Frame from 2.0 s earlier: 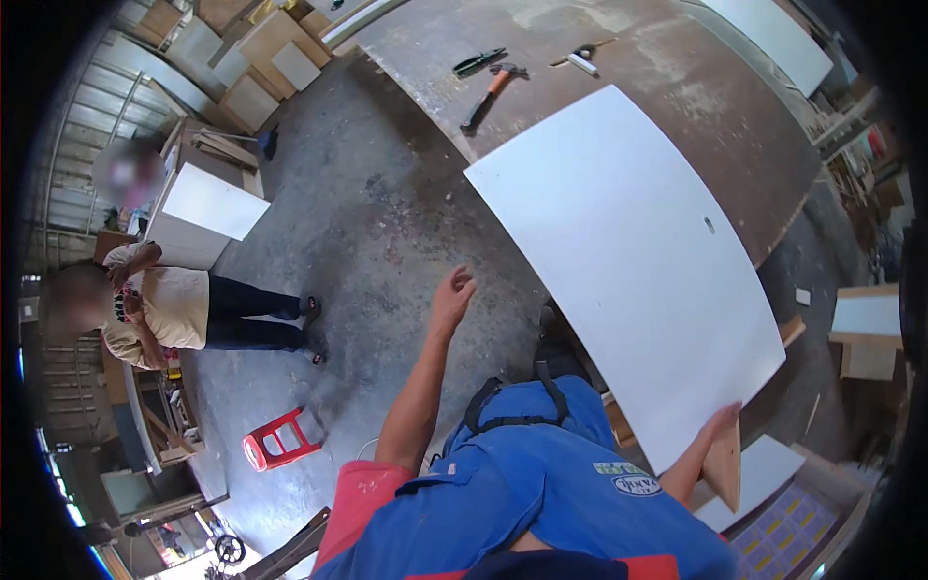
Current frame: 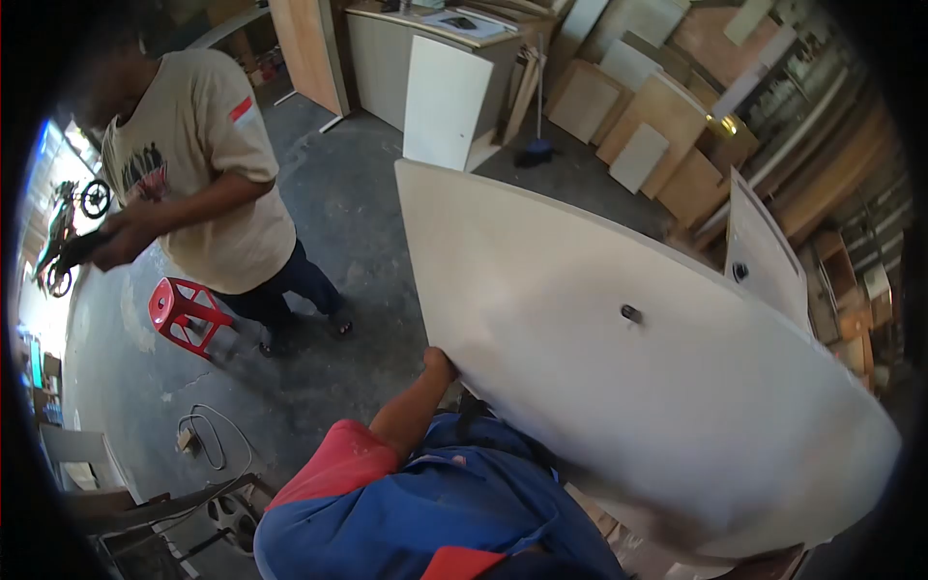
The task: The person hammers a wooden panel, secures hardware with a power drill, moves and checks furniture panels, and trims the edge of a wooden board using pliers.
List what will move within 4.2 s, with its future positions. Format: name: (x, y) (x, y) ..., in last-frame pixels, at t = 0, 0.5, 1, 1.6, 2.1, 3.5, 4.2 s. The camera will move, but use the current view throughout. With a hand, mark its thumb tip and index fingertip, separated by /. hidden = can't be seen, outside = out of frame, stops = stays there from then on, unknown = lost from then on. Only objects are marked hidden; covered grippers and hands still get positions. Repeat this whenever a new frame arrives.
white panel with small metal bracket: (616, 370) (582, 183) (507, 86) (469, 99) (435, 73) (429, 77) (442, 86)
left hand: (441, 338)/(448, 327) (434, 256)/(445, 253) (334, 200)/(336, 200) (315, 242)/(318, 246) (321, 123)/(320, 128) (407, 47)/(411, 48) (407, 51)/(409, 53)
right hand: (794, 548)/(793, 531) (836, 141)/(846, 166) (490, 5)/outside (464, 40)/(482, 37) (434, 39)/(448, 39) (433, 53)/(443, 54) (412, 108)/(416, 109)

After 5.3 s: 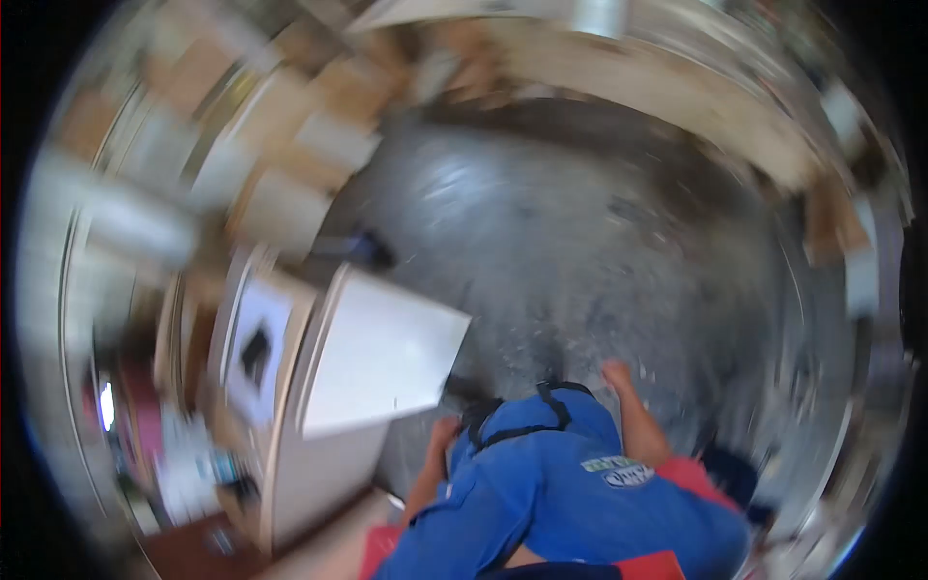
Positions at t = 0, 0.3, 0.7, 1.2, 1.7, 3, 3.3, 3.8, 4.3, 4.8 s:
left hand: (457, 415)/(457, 418) (458, 390)/(458, 394) (478, 317)/(478, 323) (585, 198)/(585, 200) (684, 190)/(681, 191) (815, 221)/(811, 221) (823, 222)/(820, 222) (852, 251)/(848, 252) (852, 248)/(850, 249) (847, 255)/(847, 256)
right hand: (598, 361)/(599, 367) (597, 307)/(594, 314) (626, 347)/(629, 353) (641, 373)/(632, 378) (754, 280)/(752, 283) (826, 304)/(822, 305) (841, 308)/(837, 310) (846, 335)/(843, 335) (858, 340)/(856, 342) (877, 298)/(875, 301)

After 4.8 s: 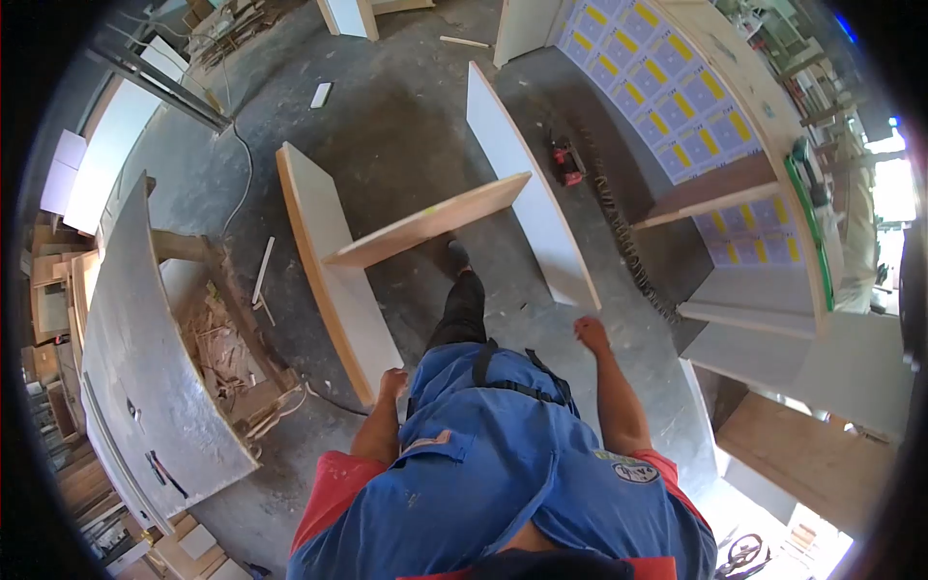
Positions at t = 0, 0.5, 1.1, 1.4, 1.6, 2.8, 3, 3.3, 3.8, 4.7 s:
long white panel with screw holes: (531, 188) (531, 188) (524, 174) (543, 164) (543, 162) (548, 150) (548, 149) (549, 148) (555, 144) (567, 155)
left hand: (405, 374)/(406, 377) (439, 228)/(439, 228) (567, 217)/(542, 213) (567, 208)/(538, 206) unknown
right hand: (574, 318)/(574, 321) (557, 242)/(560, 247) (500, 170)/(502, 172) (422, 160)/(431, 166) unknown

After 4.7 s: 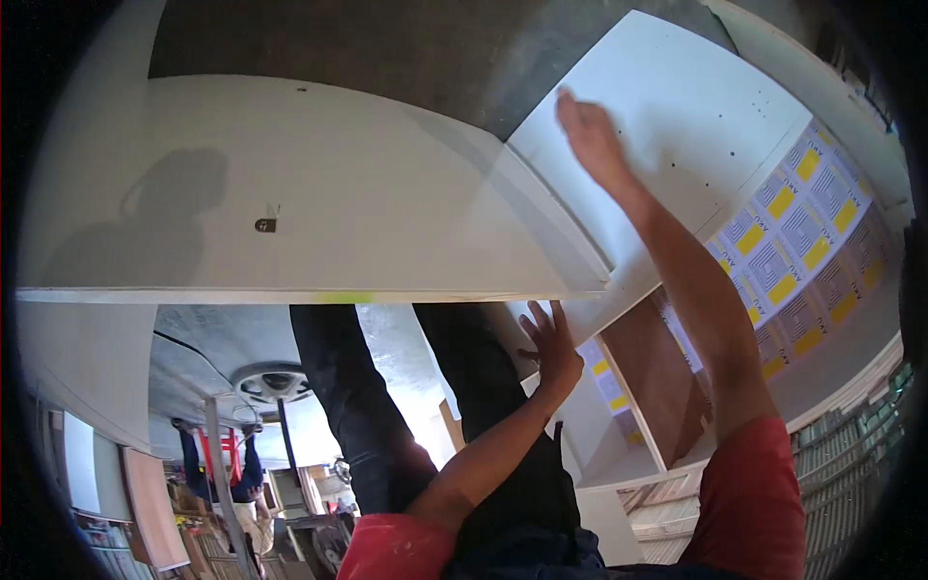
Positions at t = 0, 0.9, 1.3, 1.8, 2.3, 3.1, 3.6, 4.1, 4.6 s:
long white panel with screw holes: (624, 203) (578, 210) (641, 261) (845, 346) hidden hidden hidden hidden hidden
left hand: (567, 351)/(553, 297) (344, 415)/(330, 384) (290, 494)/(273, 480) (272, 494)/(261, 482) outside unknown
right hand: (567, 106)/(570, 133) (594, 296)/(595, 291) (698, 378)/(705, 367) outside unknown

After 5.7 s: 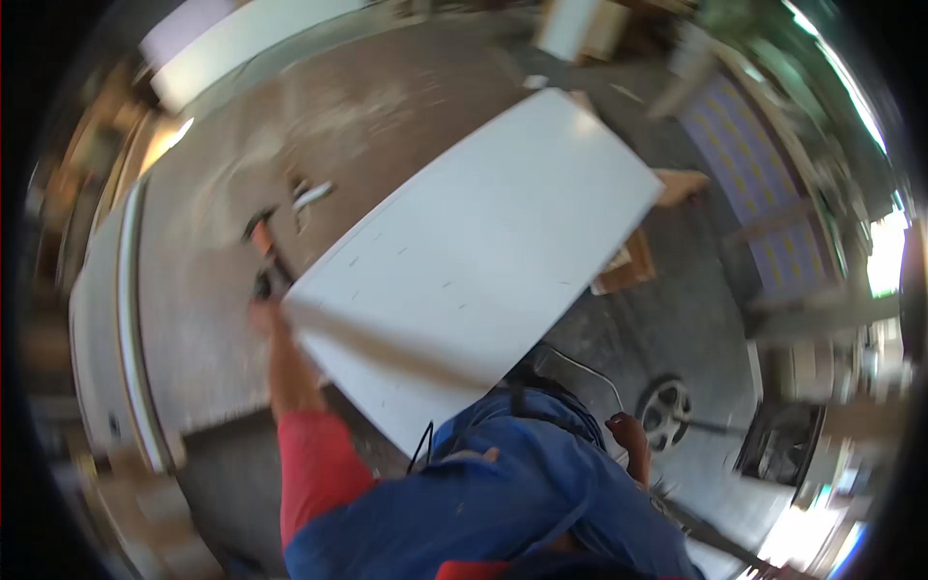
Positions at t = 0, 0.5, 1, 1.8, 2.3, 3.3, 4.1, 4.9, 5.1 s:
black and green pliers: (262, 287) (332, 324) (548, 297) (567, 227) (548, 225) (530, 224) (543, 227) (588, 273) (600, 276)
left hand: (274, 288)/(265, 297) (336, 312)/(324, 305) (542, 300)/(528, 290) (522, 296)/(472, 303) stops
right hand: (608, 415)/(612, 410) (574, 385)/(574, 376) (556, 307)/(553, 309) (586, 230)/(568, 236) (567, 209)/(548, 232) (546, 222)/(539, 216) (558, 224)/(544, 237) (602, 264)/(590, 265) (611, 271)/(603, 275)

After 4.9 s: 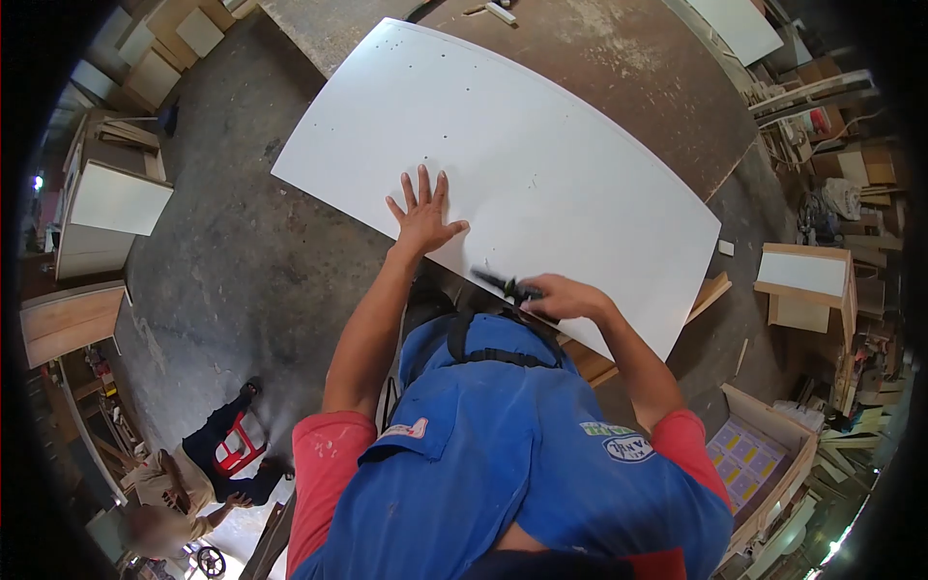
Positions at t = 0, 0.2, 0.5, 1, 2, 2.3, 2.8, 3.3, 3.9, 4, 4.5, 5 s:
black and green pliers: (510, 289) (512, 305) (523, 294) (520, 288) (561, 203) (562, 204) (548, 203) (556, 211) (551, 205) (549, 206) (534, 215) (548, 335)
right hand: (525, 300)/(521, 289) (520, 316)/(515, 311) (531, 306)/(523, 306) (527, 297)/(519, 296) (566, 204)/(560, 212) (565, 221)/(564, 219) (569, 216)/(570, 208) (553, 220)/(551, 225) (557, 223)/(565, 222) (560, 222)/(567, 220) (558, 225)/(557, 218) (559, 349)/(561, 333)

